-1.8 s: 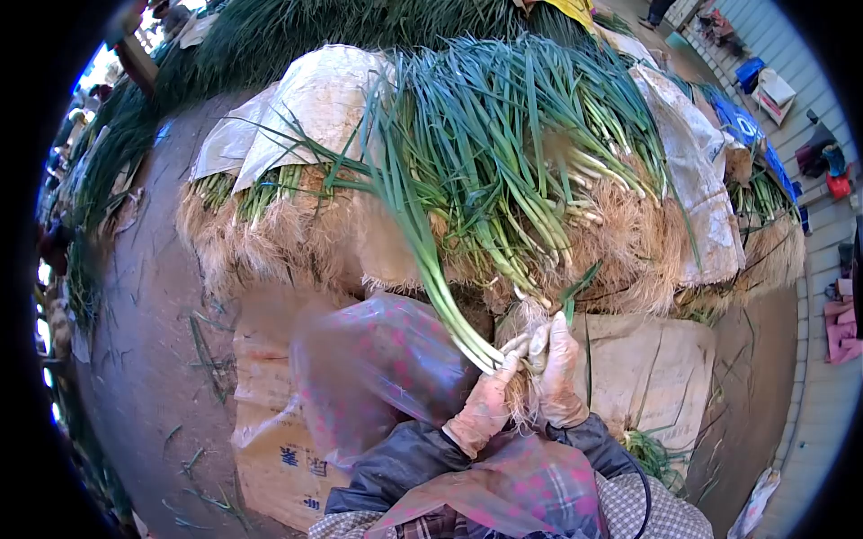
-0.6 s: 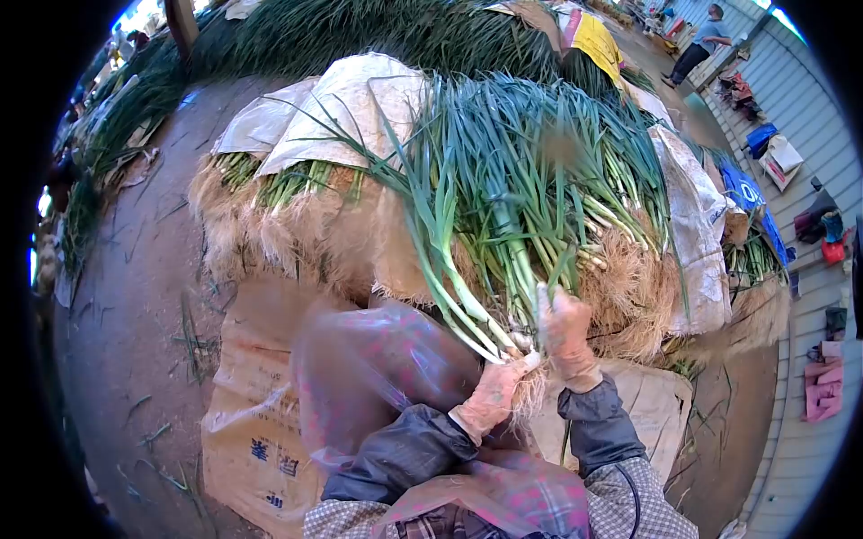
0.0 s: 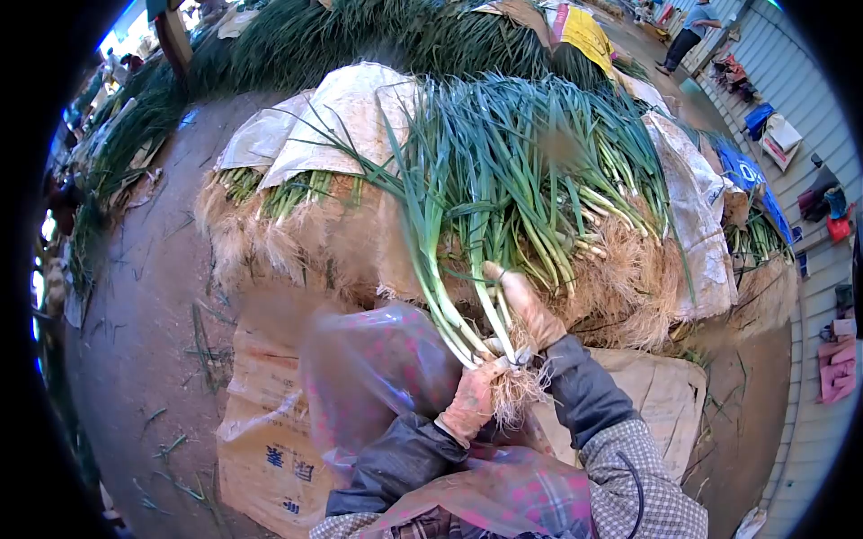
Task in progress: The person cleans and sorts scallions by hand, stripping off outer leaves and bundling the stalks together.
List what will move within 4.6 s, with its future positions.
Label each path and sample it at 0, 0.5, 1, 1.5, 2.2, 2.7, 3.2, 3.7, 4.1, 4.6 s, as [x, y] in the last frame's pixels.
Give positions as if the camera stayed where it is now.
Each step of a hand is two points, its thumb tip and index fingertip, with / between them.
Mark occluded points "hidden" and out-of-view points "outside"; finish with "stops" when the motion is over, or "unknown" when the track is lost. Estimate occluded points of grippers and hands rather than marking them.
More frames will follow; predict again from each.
bunch of scallions: [445, 263] [446, 271] [443, 274] [447, 257] [436, 265] [451, 257] [435, 253] [465, 261] stops
scallion outer leaves: [483, 274] [548, 281] [507, 265] [760, 374] hidden hidden hidden hidden hidden hidden
left hand: [504, 362]/[513, 345] [521, 382]/[523, 366] [515, 383]/[523, 365] [501, 352]/[510, 345] [518, 389]/[521, 372] [503, 369]/[511, 349] [505, 360]/[506, 342] [529, 358]/[531, 343] [503, 367]/[512, 344] [507, 374]/[510, 353]
right hand: [491, 270]/[476, 283] [541, 291]/[538, 288] [494, 278]/[492, 299] [755, 396]/[740, 403] [521, 243]/[516, 256] [676, 405]/[665, 404] [530, 284]/[537, 273] [547, 310]/[549, 315] [541, 308]/[513, 308] [558, 294]/[525, 283]

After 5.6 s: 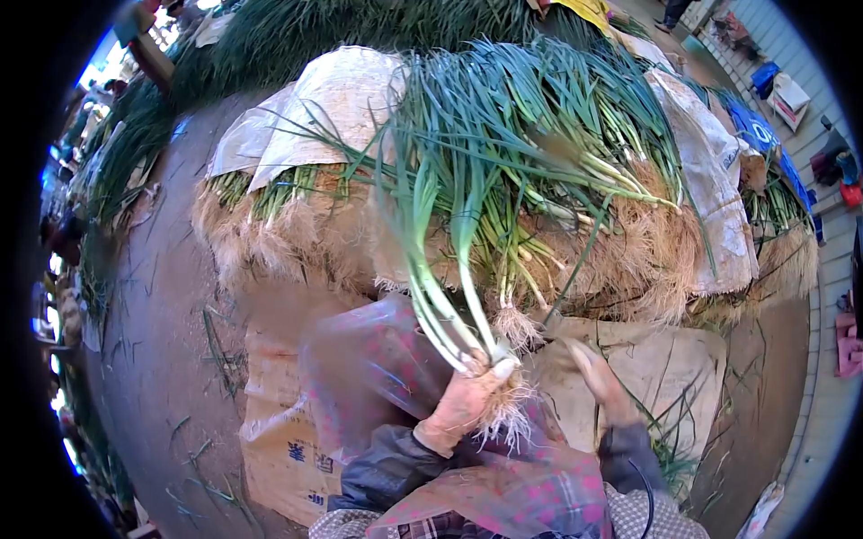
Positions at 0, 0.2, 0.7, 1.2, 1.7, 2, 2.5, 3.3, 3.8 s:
bunch of scallions: [438, 249] [442, 259] [523, 305] [619, 445] hidden hidden hidden hidden hidden
long scallion with roots: hidden hidden hidden [595, 185] [552, 240] [699, 176] [696, 175] [680, 194] [679, 193]
thick bundle of scallions: hidden hidden hidden hidden [507, 171] [505, 182] [510, 185] [514, 200] [532, 207]
left hand: [508, 364]/[513, 362] [537, 385]/[538, 374] [572, 396]/[595, 330] [584, 399]/[584, 379] [515, 272]/[517, 270] [535, 266]/[515, 257] [534, 259]/[508, 246] [516, 258]/[508, 243] [522, 253]/[532, 246]
right hand: [570, 366]/[563, 356] [450, 313]/[441, 314] [643, 392]/[641, 380] [659, 244]/[674, 206] [563, 307]/[573, 270] [695, 233]/[683, 229] [661, 230]/[702, 208] [679, 236]/[668, 227] [546, 248]/[538, 246]

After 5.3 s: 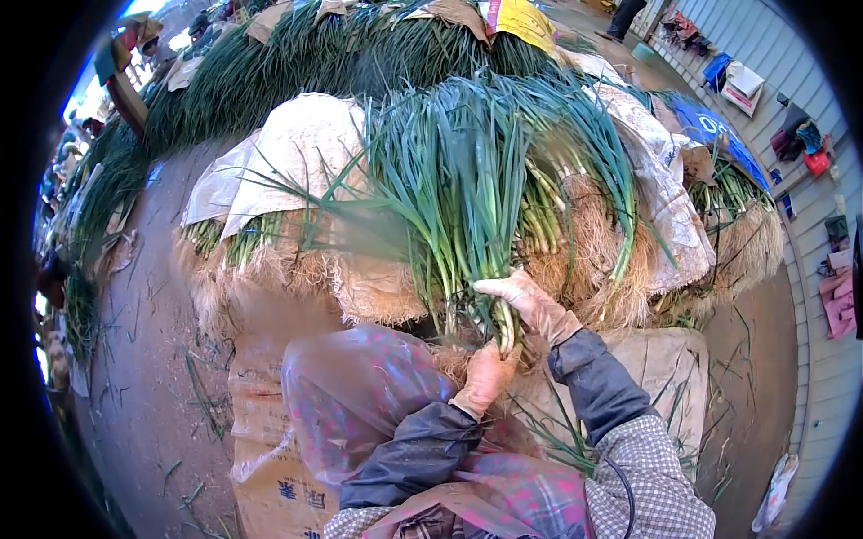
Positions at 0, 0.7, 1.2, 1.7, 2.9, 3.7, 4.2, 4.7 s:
thick bundle of scallions: [475, 243] [451, 243] [427, 242] [438, 240] [469, 256] [443, 243] [422, 202] hidden
handful of rooted scallions: hidden hidden hidden hidden hidden hidden [395, 238] [553, 225]
left hand: [524, 351]/[511, 344] [402, 282]/[389, 271] [414, 268]/[442, 267] [449, 286]/[450, 277] [459, 285]/[472, 281] [421, 276]/[417, 278] [393, 273]/[404, 266] [433, 266]/[435, 258]
right hand: [485, 286]/[483, 281] [600, 415]/[615, 405] [439, 261]/[452, 254] [445, 267]/[446, 269] [502, 264]/[492, 268] [604, 456]/[610, 450] [421, 268]/[437, 228] [573, 221]/[556, 221]

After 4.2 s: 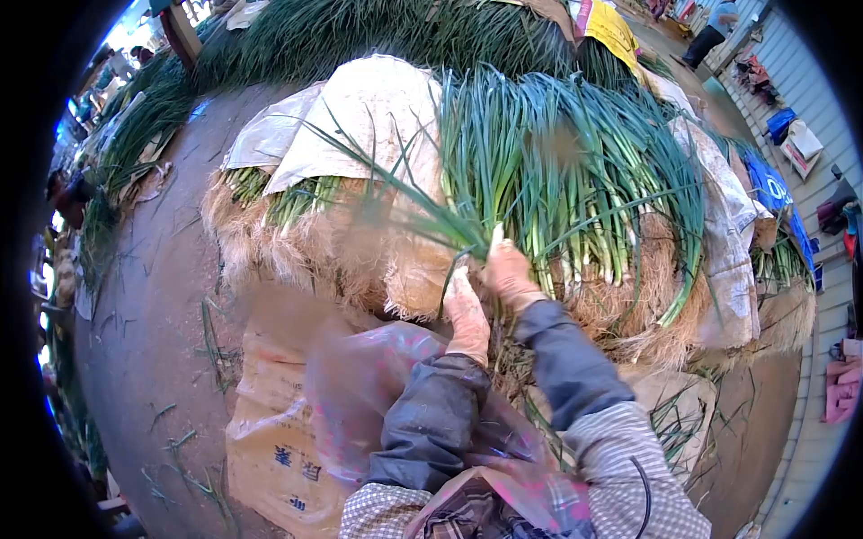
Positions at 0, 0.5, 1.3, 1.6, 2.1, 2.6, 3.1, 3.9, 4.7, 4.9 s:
handful of rooted scallions: [465, 236] [631, 264] [702, 389] [644, 489] [643, 494] [643, 494] [643, 494] hidden hidden hidden
small bunch of scallions: hidden [480, 201] [556, 259] [587, 273] [591, 261] [583, 281] [583, 263] [585, 296] [536, 308] [494, 306]
thin scallion: hidden hidden hidden hidden hidden [660, 339] [665, 314] [712, 371] hidden hidden
left hand: [455, 272]/[466, 265] [504, 278]/[506, 268] [554, 335]/[553, 314] [566, 372]/[571, 359] [570, 371]/[561, 335] [573, 364]/[569, 342] [574, 361]/[577, 337] [634, 388]/[633, 389] [546, 395]/[552, 383] [513, 378]/[536, 384]
right hand: [484, 271]/[508, 232] [652, 267]/[634, 261] [702, 406]/[692, 402] [598, 497]/[601, 504] [568, 333]/[572, 336] [636, 374]/[624, 373] [635, 362]/[619, 363] [681, 448]/[671, 449] [595, 253]/[578, 250] [622, 322]/[598, 311]

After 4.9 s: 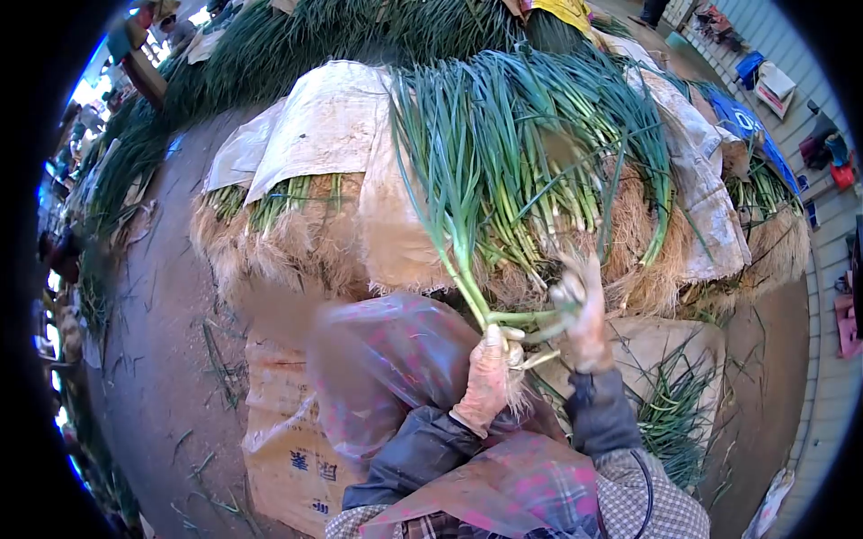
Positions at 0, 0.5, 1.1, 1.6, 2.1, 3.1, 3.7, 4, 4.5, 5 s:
small bunch of scallions: [461, 263] [484, 249] [484, 247] [483, 245] [483, 241] [458, 230] [442, 238] [423, 242] [413, 239] [408, 231]
few rooted scallions: hidden hidden hidden hidden hidden hidden hidden hidden [514, 226] [543, 205]
left hand: [492, 331]/[517, 335] [521, 344]/[534, 349] [508, 328]/[523, 334] [508, 325]/[519, 330] [507, 322]/[516, 329] [493, 300]/[511, 291] [501, 311]/[506, 290] [495, 299]/[522, 293] [470, 302]/[479, 295] [479, 292]/[483, 277]
right hand: [593, 258]/[569, 254] [489, 226]/[479, 238] [518, 240]/[506, 243] [506, 272]/[505, 265] [516, 265]/[508, 270] [614, 445]/[621, 431] [499, 368]/[511, 316] [543, 311]/[530, 312] [527, 273]/[541, 247] [547, 219]/[544, 231]

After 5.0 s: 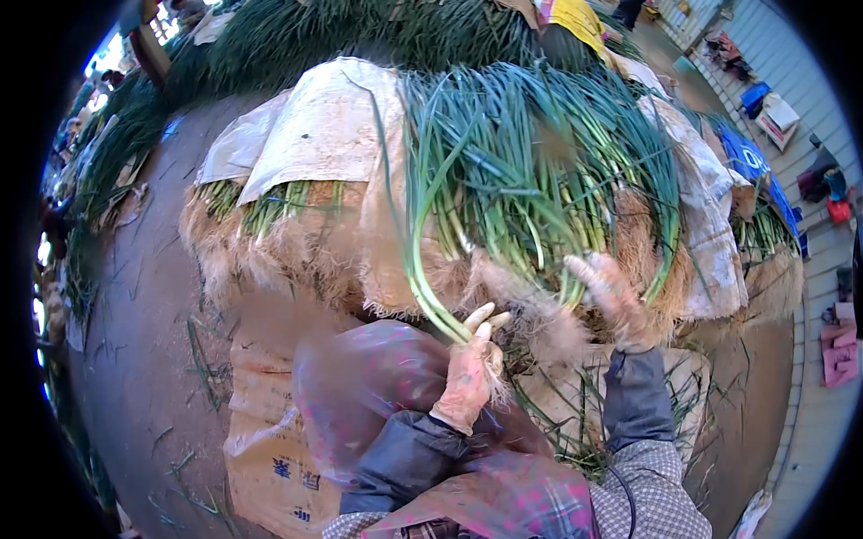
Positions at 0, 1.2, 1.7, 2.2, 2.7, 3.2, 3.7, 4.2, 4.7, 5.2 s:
small bunch of scallions: [415, 256] [420, 260] [397, 261] [410, 260] [463, 286] [449, 283] [460, 284] [484, 290] [477, 295] [382, 304]
few rooted scallions: [560, 243] [693, 437] hidden hidden hidden hidden hidden hidden hidden hidden
scallion outer leaves: hidden hidden hidden [659, 284] [624, 323] [577, 322] [555, 311] [677, 391] [665, 447] hidden
left hand: [487, 326]/[490, 309] [474, 329]/[485, 314] [467, 332]/[475, 315] [482, 327]/[484, 313] [527, 359]/[537, 354] [507, 369]/[498, 348] [504, 373]/[511, 358] [538, 374]/[553, 390] [526, 377]/[541, 388] [390, 463]/[397, 478]
right hand: [565, 259]/[558, 269] [672, 461]/[679, 456] [484, 302]/[500, 284] [650, 298]/[633, 293] [603, 332]/[587, 334] [546, 339]/[540, 355] [512, 325]/[498, 327] [683, 403]/[667, 405] [555, 414]/[560, 379] [564, 393]/[572, 377]

